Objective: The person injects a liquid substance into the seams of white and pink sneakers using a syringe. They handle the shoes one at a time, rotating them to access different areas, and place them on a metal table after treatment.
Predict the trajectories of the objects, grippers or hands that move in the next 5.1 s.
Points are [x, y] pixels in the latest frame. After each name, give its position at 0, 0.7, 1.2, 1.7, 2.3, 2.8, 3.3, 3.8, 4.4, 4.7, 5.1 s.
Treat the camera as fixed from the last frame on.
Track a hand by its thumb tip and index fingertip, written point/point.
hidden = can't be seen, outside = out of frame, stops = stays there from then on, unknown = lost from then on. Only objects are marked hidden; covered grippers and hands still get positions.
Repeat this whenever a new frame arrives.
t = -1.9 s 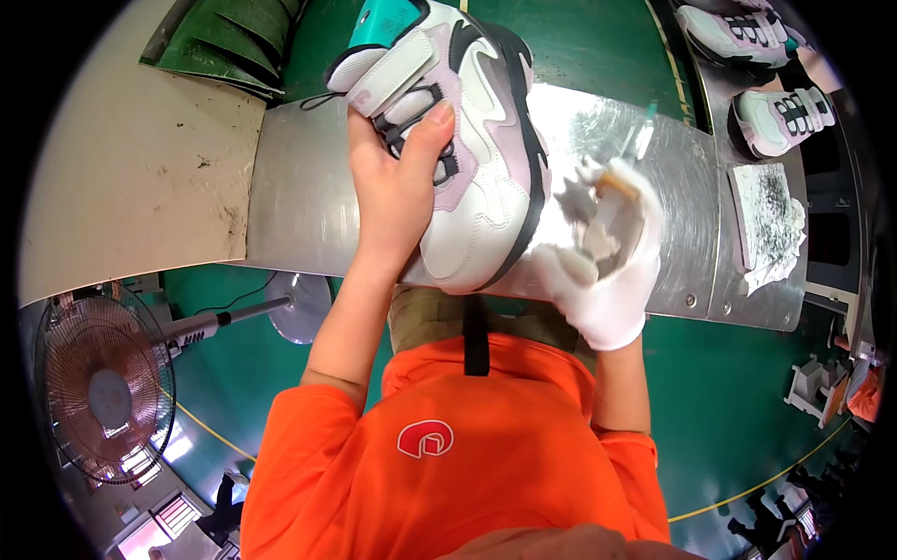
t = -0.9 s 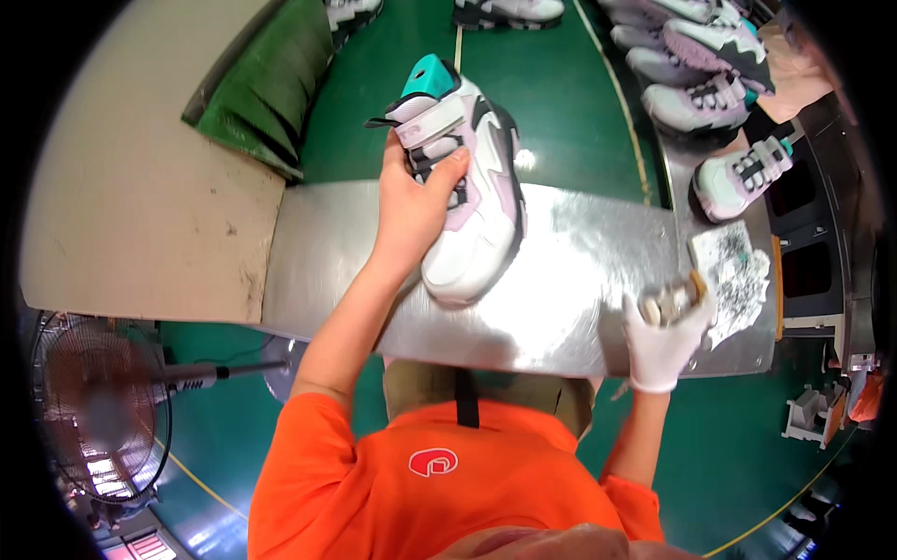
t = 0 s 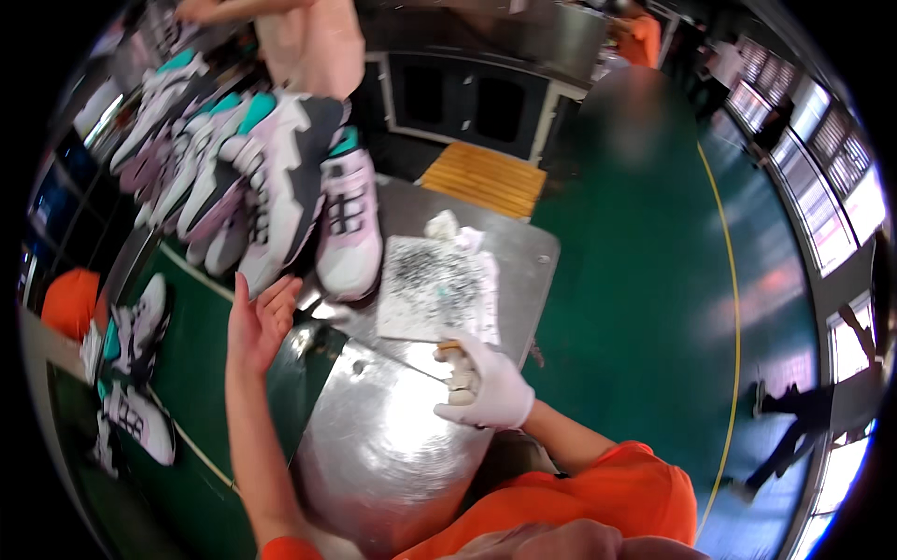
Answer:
syringe with green tip: [448, 330] [454, 321] [472, 364] [501, 339] [482, 328] [484, 344] [450, 484] [432, 497] [440, 495] [452, 488] [467, 484]
white and pink sneaker: [285, 185] [275, 483] [333, 552] [331, 525] outside outside outside outside outside outside outside
left hand: [245, 274]/[287, 276] [319, 540]/[314, 502] [424, 541]/[390, 510] [291, 559]/[244, 543] outside outside outside outside outside outside outside
right hand: [451, 410]/[452, 340] [444, 390]/[445, 321] [484, 424]/[469, 367] [511, 377]/[486, 325] [524, 376]/[485, 322] [524, 386]/[488, 339] [596, 469]/[460, 463] [563, 486]/[442, 478] [580, 477]/[454, 476] [599, 462]/[466, 478] [610, 465]/[485, 475]

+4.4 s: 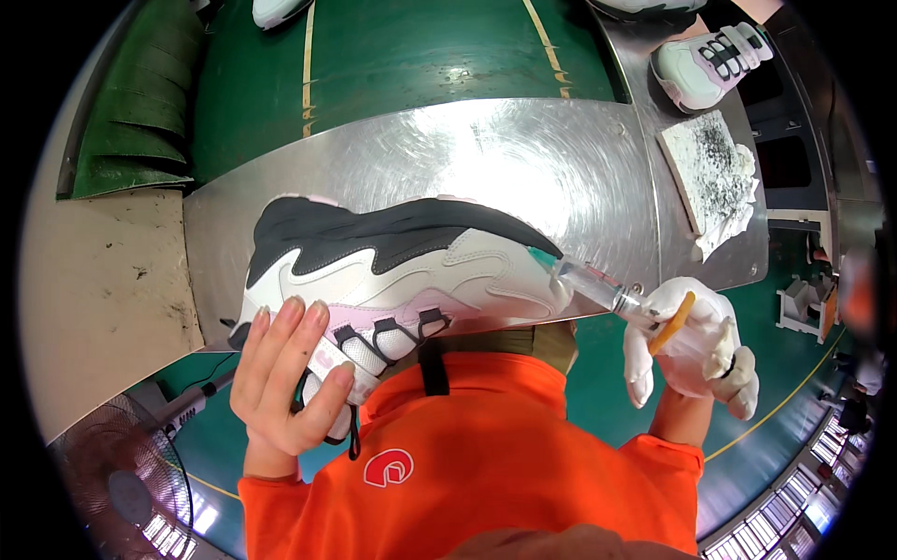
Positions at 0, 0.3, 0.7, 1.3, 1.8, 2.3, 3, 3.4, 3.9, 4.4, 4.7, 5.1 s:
syringe with green tip: [605, 291] [612, 297] [617, 310] [613, 327] [579, 282] [546, 261] [545, 261] [610, 269] [230, 59] [309, 71] [344, 86] [401, 102]
white and pink sneaker: [399, 280] [403, 296] [408, 295] [410, 299] [430, 249] [440, 193] [441, 196] [414, 255] [271, 247] [293, 200] [297, 199] [300, 198]
left hand: [340, 362]/[342, 362] [351, 386]/[357, 383] [356, 386]/[362, 383] [363, 381]/[369, 378] [348, 334]/[330, 278] [344, 261]/[322, 158] [519, 173]/[508, 152] [540, 201]/[542, 151] [187, 90]/[237, 29] [195, 103]/[235, 73] [204, 113]/[245, 93] [210, 109]/[253, 98]
right hand: [749, 419]/[648, 292] [730, 424]/[641, 305] [714, 436]/[638, 322] [682, 475]/[615, 338] [572, 456]/[578, 344] [537, 411]/[545, 310] [537, 410]/[542, 292] [640, 435]/[618, 300] unknown

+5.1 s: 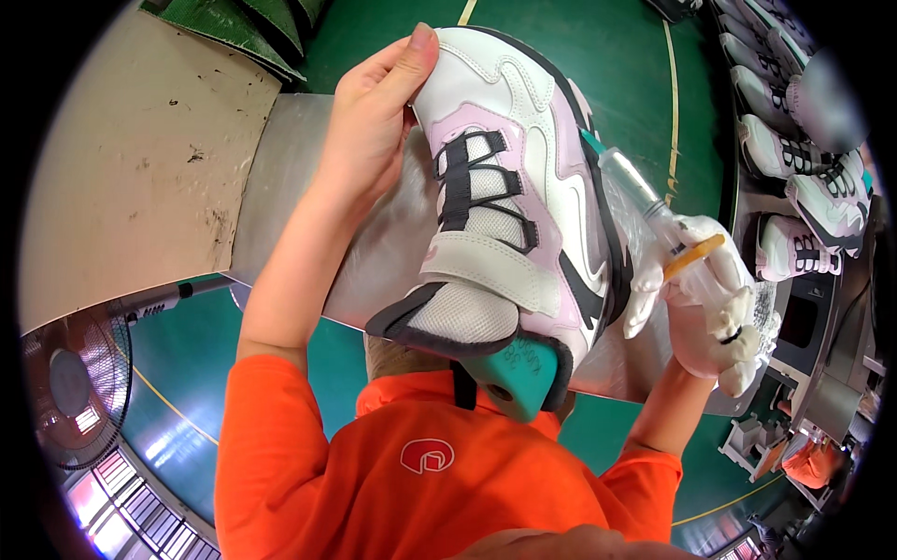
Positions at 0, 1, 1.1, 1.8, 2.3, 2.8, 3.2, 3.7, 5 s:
syringe with green tip: [642, 196] [735, 356] [727, 374] [722, 372] [721, 363] [713, 339] hidden hidden [725, 374]
white and pink sneaker: [512, 217] [536, 27] outside outside outside stops
white and pink sneaker: [830, 204] [830, 204] [830, 204] [830, 204] [830, 204] [830, 200] [724, 156] [512, 211] [522, 318]
left hand: [423, 28]/[464, 49] outside outside outside outside [797, 180]/[794, 214] [669, 213]/[646, 170] [611, 399]/[621, 385] [427, 369]/[467, 392]
right hand: [731, 372]/[654, 210] [663, 355]/[722, 345] [663, 358]/[718, 359] [662, 373]/[714, 366] [658, 374]/[713, 365] [682, 345]/[718, 335] [694, 336]/[707, 328] [706, 373]/[726, 357] [700, 413]/[727, 375]

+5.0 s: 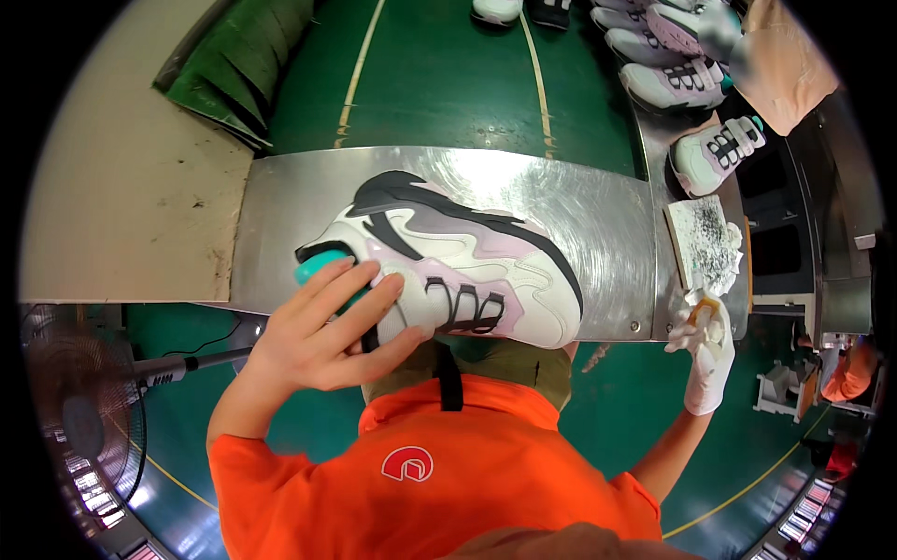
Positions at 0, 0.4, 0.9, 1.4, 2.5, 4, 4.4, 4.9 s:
syringe with green tip: [697, 290] [647, 275] [585, 261] [579, 262] [610, 286] [629, 328] [603, 314] [568, 315]
white and pink sneaker: [455, 266] [442, 262] [438, 258] [432, 257] [468, 255] [497, 281] [528, 257] [523, 236]
left hand: [385, 319]/[414, 319] [395, 313]/[411, 307] [401, 310]/[423, 307] [401, 312]/[421, 310] [400, 303]/[416, 292] [433, 362]/[441, 331] [449, 311]/[457, 243] [447, 281]/[447, 177]
right hand: [687, 335]/[700, 291] [728, 340]/[668, 276] [735, 333]/[617, 259] [739, 337]/[617, 266] [732, 368]/[634, 295] [672, 425]/[626, 341] [585, 441]/[598, 348] [535, 429]/[570, 361]

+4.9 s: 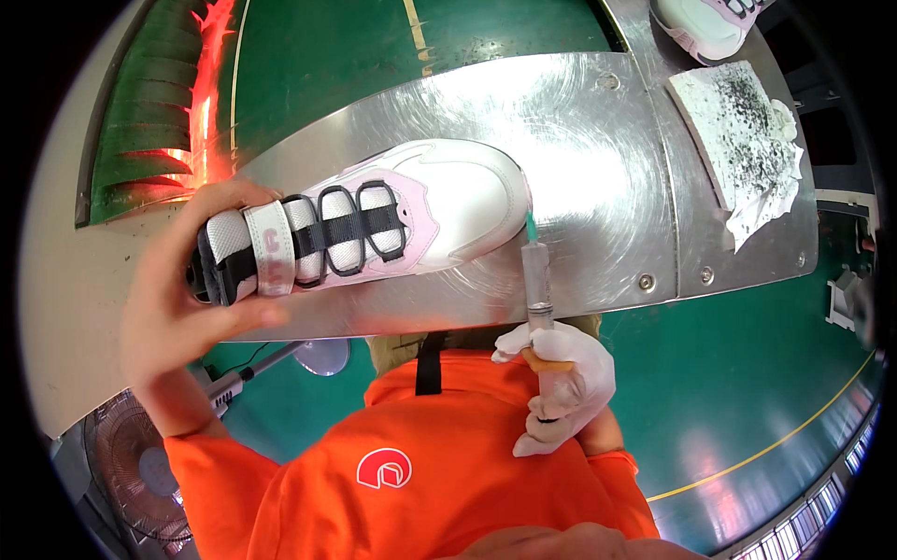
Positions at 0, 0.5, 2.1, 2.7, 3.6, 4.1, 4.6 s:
syringe with green tip: [537, 287] [535, 286] [249, 139] [705, 93] [749, 241] [737, 198] [744, 190]
white and pink sneaker: [378, 224] [352, 236] [203, 246] [260, 37] outside stops
black and white sneaker: hidden hidden hidden outside outside outside [198, 27]
left hand: [280, 329]/[264, 194] [494, 185]/[503, 153] [179, 168]/[208, 122] [173, 50]/[195, 38] outside outside/[213, 17] outside
right hand: [507, 438]/[525, 367] [506, 430]/[523, 335] [241, 240]/[293, 113] [628, 182]/[694, 62] [725, 247]/[699, 251] [681, 227]/[741, 197] [691, 218]/[742, 194]

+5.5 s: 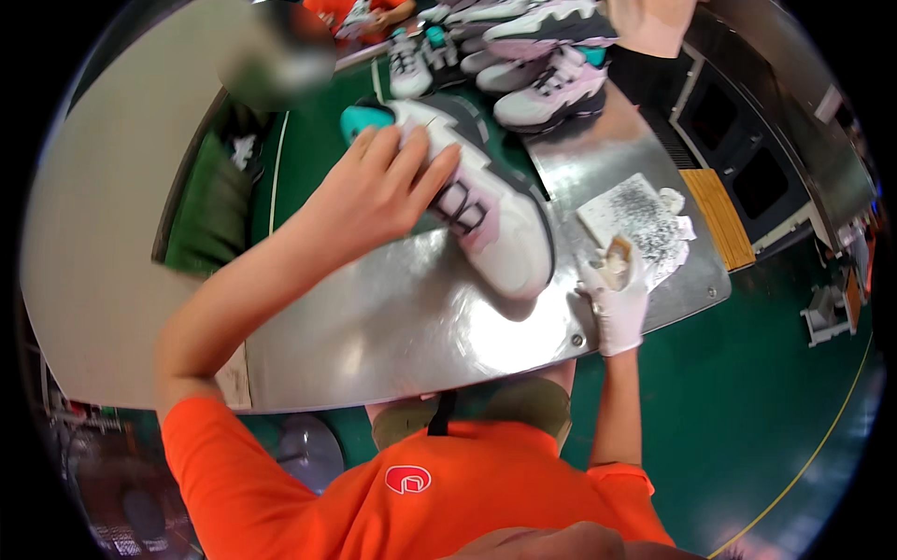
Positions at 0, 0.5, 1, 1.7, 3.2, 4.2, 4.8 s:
syringe with green tip: [618, 249] [596, 297] [468, 301] [455, 303] [503, 332] [470, 314] [469, 321]
white and pink sneaker: [469, 196] [367, 333] [363, 338] [364, 342] [377, 356] [375, 301] [374, 290]
left hand: [404, 180]/[451, 144] [329, 385]/[335, 371] [329, 387]/[331, 377] [333, 387]/[332, 376] [360, 413]/[356, 396] [322, 329]/[325, 282] [310, 316]/[336, 259]
right hand: [581, 269]/[613, 240] [595, 331]/[602, 297] [613, 325]/[485, 300] [573, 316]/[479, 296] [628, 413]/[546, 358] [477, 423]/[467, 341] [473, 425]/[464, 348]

